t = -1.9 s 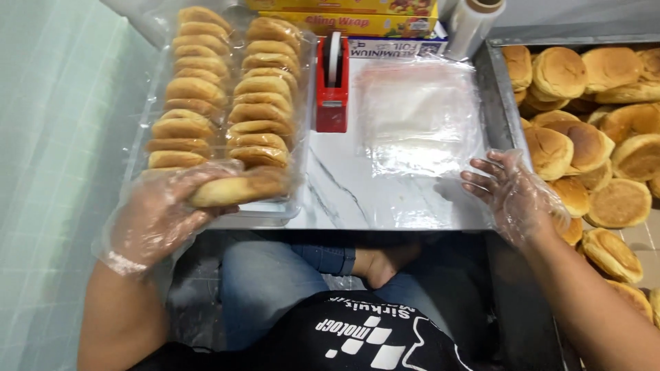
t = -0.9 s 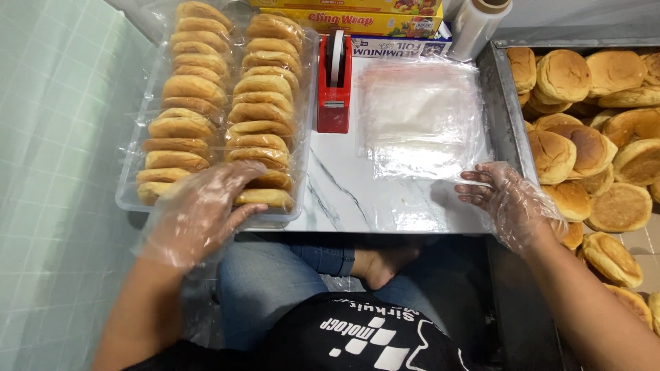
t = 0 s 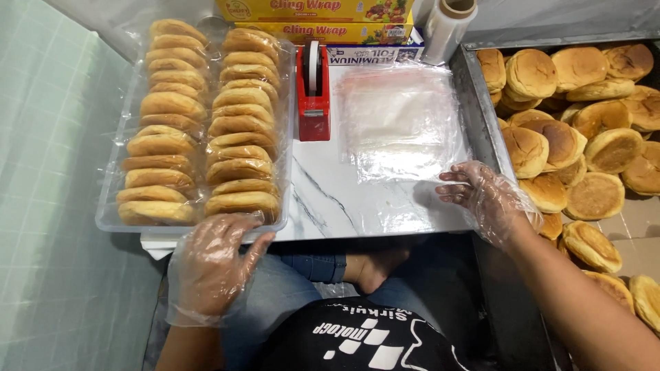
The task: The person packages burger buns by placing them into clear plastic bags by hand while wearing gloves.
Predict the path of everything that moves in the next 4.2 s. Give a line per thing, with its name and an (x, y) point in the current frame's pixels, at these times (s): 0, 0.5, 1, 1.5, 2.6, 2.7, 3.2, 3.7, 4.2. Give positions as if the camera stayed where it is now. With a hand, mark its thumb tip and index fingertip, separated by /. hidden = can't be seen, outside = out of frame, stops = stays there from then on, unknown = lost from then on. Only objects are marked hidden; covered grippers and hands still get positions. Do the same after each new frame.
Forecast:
left hand: (274, 239)/(258, 219) (285, 233)/(251, 237) (291, 243)/(267, 224) (285, 232)/(261, 224) (403, 145)/(393, 127) (401, 145)/(390, 131) (393, 136)/(387, 136) (392, 135)/(388, 135) (393, 125)/(391, 122)
right hand: (468, 167)/(453, 169) (461, 169)/(450, 172) (456, 170)/(450, 174) (454, 172)/(449, 174) (450, 173)/(448, 183) (450, 171)/(449, 182) (456, 168)/(453, 178) stops

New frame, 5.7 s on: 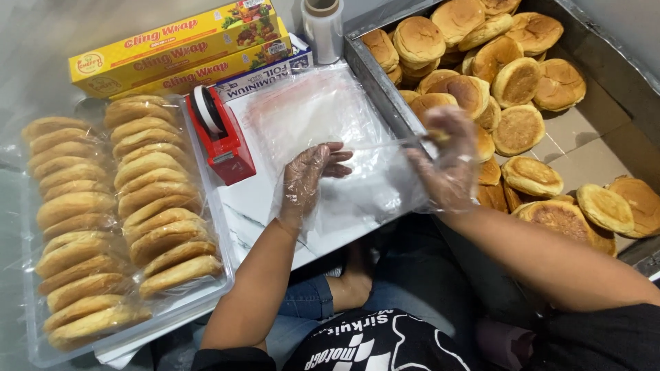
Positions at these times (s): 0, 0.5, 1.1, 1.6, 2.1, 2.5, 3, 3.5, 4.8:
clear plastic bag: (369, 180) (360, 193) (360, 197) (355, 197) (359, 192) (362, 191) (378, 192) (378, 194) (366, 193)
golden burger bun: (532, 176) (532, 176) (532, 176) (532, 176) (532, 176) (532, 176) (532, 176) (532, 176) (446, 188)
left hand: (327, 146)/(341, 143) (356, 164)/(370, 162) (353, 178)/(370, 163) (375, 233)/(394, 219) (354, 171)/(378, 161) (361, 183)/(374, 164) (357, 178)/(363, 161) (356, 177)/(358, 160) (347, 174)/(351, 154)
right hand: (398, 155)/(427, 120) (370, 188)/(366, 169) (370, 195)/(368, 185) (374, 212)/(356, 187) (366, 212)/(355, 182) (373, 220)/(363, 197) (521, 115)/(532, 102) (574, 165)/(569, 164) (536, 204)/(484, 162)

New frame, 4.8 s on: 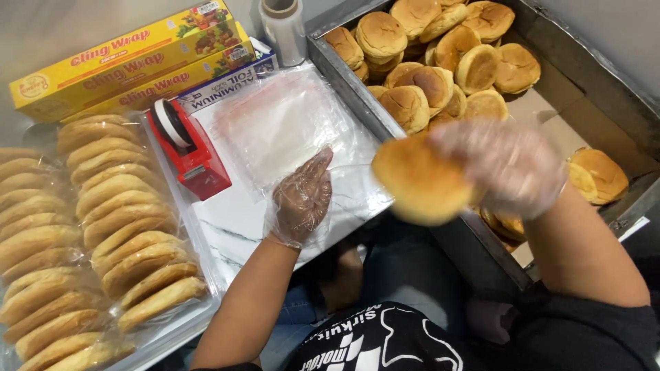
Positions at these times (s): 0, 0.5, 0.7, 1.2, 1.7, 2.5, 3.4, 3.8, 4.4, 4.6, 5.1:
clear plastic bag: (348, 193) (354, 195) (350, 194) (344, 188) (344, 184) (339, 169) (338, 154) (348, 163) (339, 166) (333, 169) (332, 172)
golden burger bun: (425, 179) (370, 183) (367, 180) (352, 182) (349, 178) (333, 164) (334, 157) (347, 168) (339, 173) (333, 173) (331, 179)
left hand: (326, 176)/(328, 155) (328, 191)/(343, 164) (339, 201)/(358, 173) (360, 226)/(377, 188) (294, 148)/(281, 133) (329, 161)/(323, 145) (331, 154)/(319, 144) (305, 151)/(299, 136) (288, 151)/(304, 152) (282, 151)/(297, 153) (277, 152)/(290, 162)
right hand: (510, 186)/(459, 151) (402, 224)/(370, 205) (393, 217)/(368, 202) (369, 198)/(361, 188) (371, 191)/(358, 198) (372, 183)/(361, 176) (376, 145)/(363, 133) (373, 139)/(365, 136) (361, 143)/(353, 145) (357, 150)/(357, 150) (358, 153)/(366, 163)

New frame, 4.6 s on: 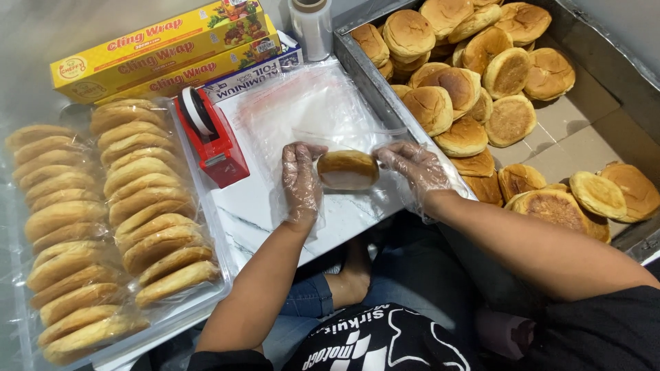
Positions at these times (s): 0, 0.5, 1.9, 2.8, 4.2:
clear plastic bag: (349, 165) (347, 168) (332, 167) (335, 176) (341, 190)
golden burger bun: (348, 169) (346, 174) (331, 172) (335, 181) (341, 195)
left hand: (299, 144)/(314, 147) (294, 145)/(306, 155) (273, 145)/(286, 153) (276, 153)/(293, 161) (296, 167)/(279, 163)
right hand: (374, 147)/(373, 147) (374, 151)/(382, 161) (365, 186)/(364, 164) (368, 167)/(365, 165) (364, 190)/(380, 192)

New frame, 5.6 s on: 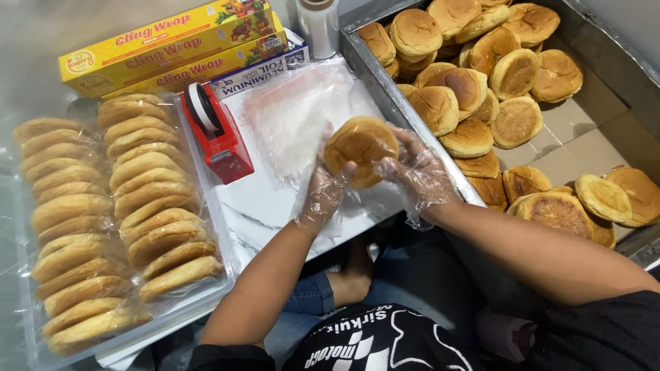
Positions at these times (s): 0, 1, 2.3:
clear plastic bag: (362, 153) (368, 181) (343, 160)
golden burger bun: (361, 151) (368, 185) (341, 155)
left hand: (356, 167)/(326, 125) (381, 183)/(377, 164) (349, 139)/(344, 139)
right hand: (375, 155)/(379, 122) (377, 167)/(373, 160) (369, 191)/(370, 169)

